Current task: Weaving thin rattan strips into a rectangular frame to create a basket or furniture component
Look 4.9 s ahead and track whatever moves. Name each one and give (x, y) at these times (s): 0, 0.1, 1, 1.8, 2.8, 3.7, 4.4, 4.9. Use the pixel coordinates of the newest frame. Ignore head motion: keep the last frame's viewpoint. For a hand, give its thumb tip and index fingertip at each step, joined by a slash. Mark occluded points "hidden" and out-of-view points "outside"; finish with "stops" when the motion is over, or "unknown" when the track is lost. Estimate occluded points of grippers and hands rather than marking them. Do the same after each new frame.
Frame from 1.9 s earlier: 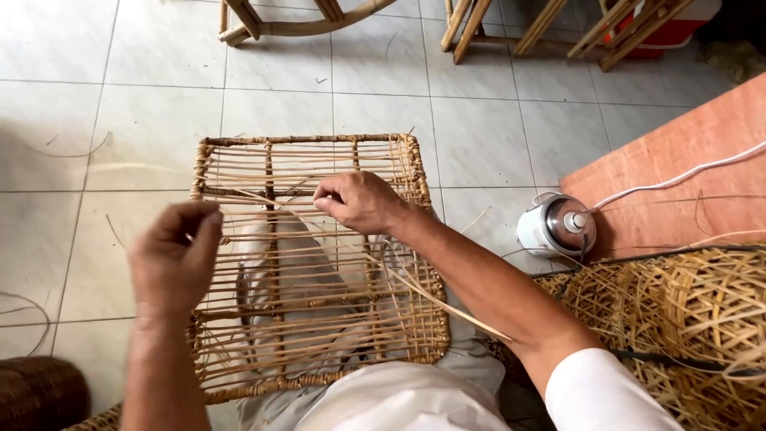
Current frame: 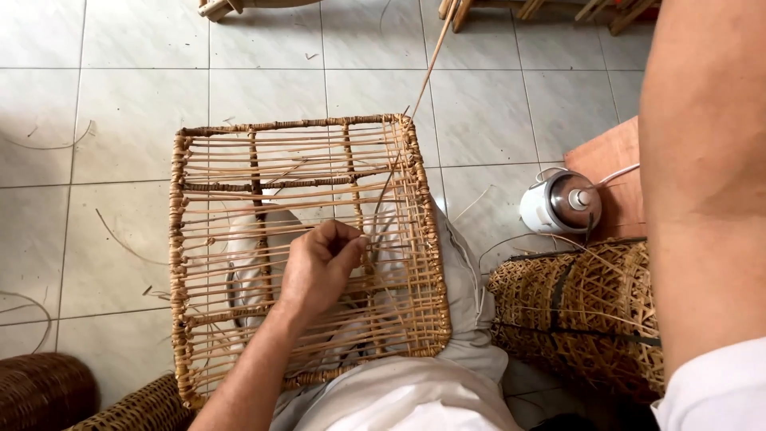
long thin rattan strip: (407, 129) (371, 155) (339, 147) (342, 152) (391, 189) (395, 165) stops
left hand: (363, 246)/(363, 248) (364, 243)/(361, 247) (362, 258)/(360, 235) (378, 287)/(391, 276) (362, 167)/(352, 172) (386, 254)/(379, 256) (392, 344)/(388, 331) (390, 349)/(393, 330)

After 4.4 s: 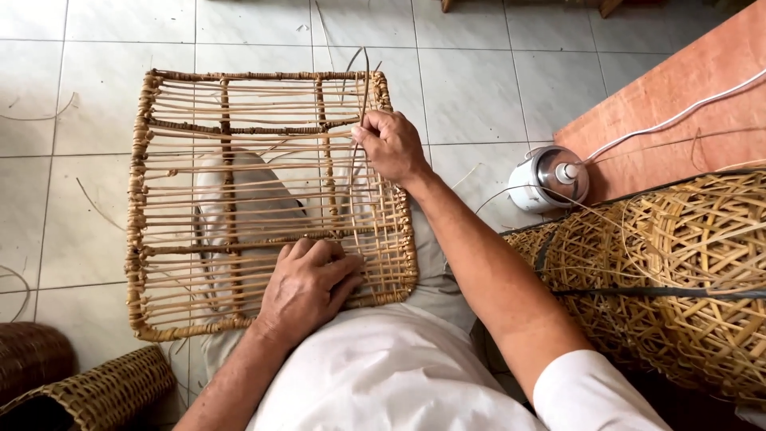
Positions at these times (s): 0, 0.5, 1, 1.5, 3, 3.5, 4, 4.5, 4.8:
left hand: (360, 278)/(357, 266) (359, 287)/(363, 268) (363, 285)/(365, 265) (354, 257)/(349, 244) (363, 260)/(361, 221) (366, 254)/(363, 224) (366, 256)/(364, 224) (352, 224)/(355, 205) (366, 213)/(362, 203)

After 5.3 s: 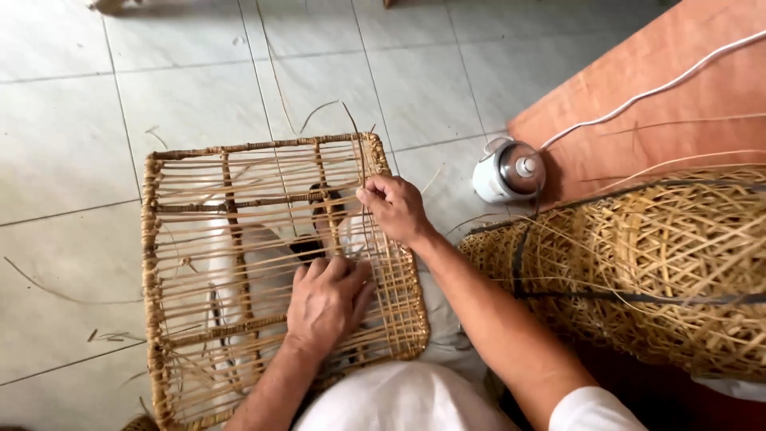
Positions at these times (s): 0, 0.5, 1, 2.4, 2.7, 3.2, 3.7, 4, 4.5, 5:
rectangular woven rattan frame: (281, 273) (282, 269) (270, 262) (273, 256) (274, 259) stops
long thin rattan strip: (361, 168) (365, 166) (357, 151) stops
left hand: (373, 283)/(366, 273) (370, 281)/(360, 268) (369, 277)/(361, 258) (362, 245)/(356, 235) (370, 246)/(361, 237) (360, 255)/(358, 238) (370, 260)/(365, 252) (375, 250)/(367, 243) (377, 255)/(376, 238) (377, 260)/(372, 249)
right hand: (361, 192)/(368, 204) (363, 188)/(366, 199) (353, 177)/(359, 194) (347, 176)/(356, 192) (350, 174)/(356, 190) stops

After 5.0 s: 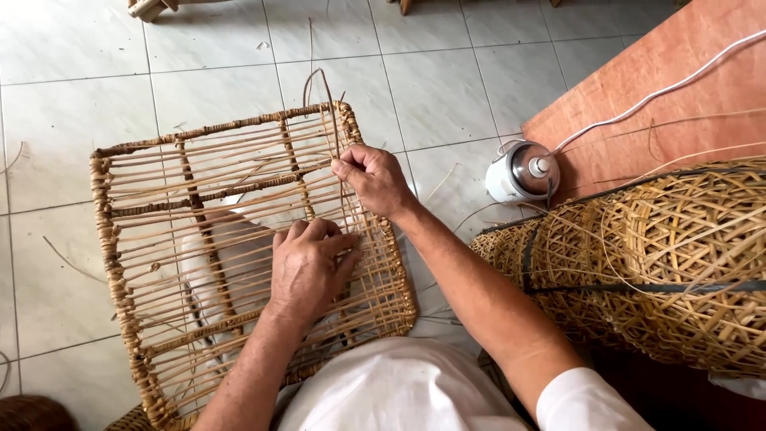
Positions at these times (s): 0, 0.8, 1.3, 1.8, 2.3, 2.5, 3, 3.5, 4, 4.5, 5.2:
long thin rattan strip: (335, 138) (336, 139) (338, 137) (340, 138) (341, 140) (340, 142) (340, 141) (331, 138) (325, 139) (319, 139) (321, 134)
left hand: (359, 255)/(354, 244) (358, 252)/(354, 245) (367, 269)/(355, 244) (368, 281)/(354, 243) (368, 281)/(358, 243) (369, 281)/(360, 244) (375, 278)/(361, 244) (331, 230)/(332, 221) (332, 227)/(329, 221) (333, 217)/(325, 210) (331, 205)/(330, 200)
right hand: (334, 163)/(341, 178) (336, 165)/(343, 180) (337, 163)/(343, 178) (338, 161)/(344, 177) (337, 164)/(344, 179) (337, 166)/(344, 181) (336, 166)/(345, 181) (332, 168)/(337, 179) (325, 169)/(332, 180) (319, 169)/(328, 182) (327, 161)/(326, 173)

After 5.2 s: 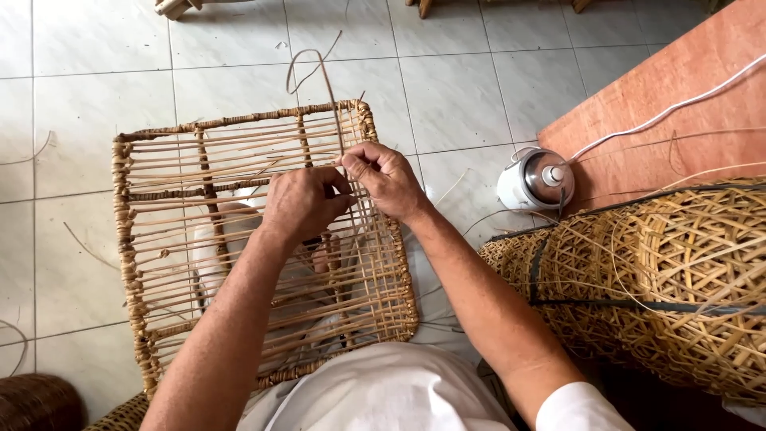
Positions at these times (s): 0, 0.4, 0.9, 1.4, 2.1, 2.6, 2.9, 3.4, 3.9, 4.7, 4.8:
left hand: (344, 202)/(343, 196) (341, 209)/(340, 198) (346, 205)/(346, 198) (334, 212)/(330, 207) (283, 216)/(274, 212) (319, 203)/(305, 216) (332, 195)/(322, 209) (341, 202)/(335, 208) (344, 204)/(338, 204) (340, 197)/(333, 200) (343, 197)/(335, 198)
right hand: (342, 157)/(340, 168) (350, 159)/(340, 160) (354, 174)/(341, 175) (347, 175)/(345, 179) (342, 169)/(347, 173) (342, 163)/(346, 168) (347, 161)/(351, 166) stops

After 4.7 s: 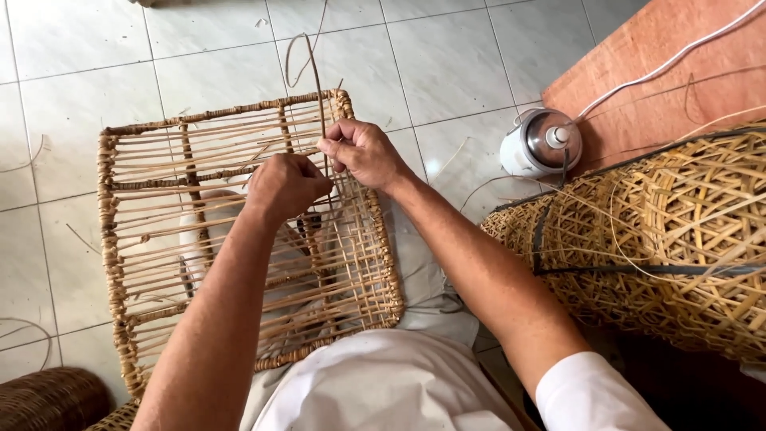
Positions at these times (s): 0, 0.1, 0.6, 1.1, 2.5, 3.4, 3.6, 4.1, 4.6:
left hand: (324, 187)/(318, 189) (327, 186)/(320, 188) (332, 192)/(322, 195) (329, 191)/(332, 191) (346, 188)/(341, 179) (337, 209)/(352, 186) (343, 211)/(356, 188) (345, 222)/(354, 189) (374, 227)/(352, 189)

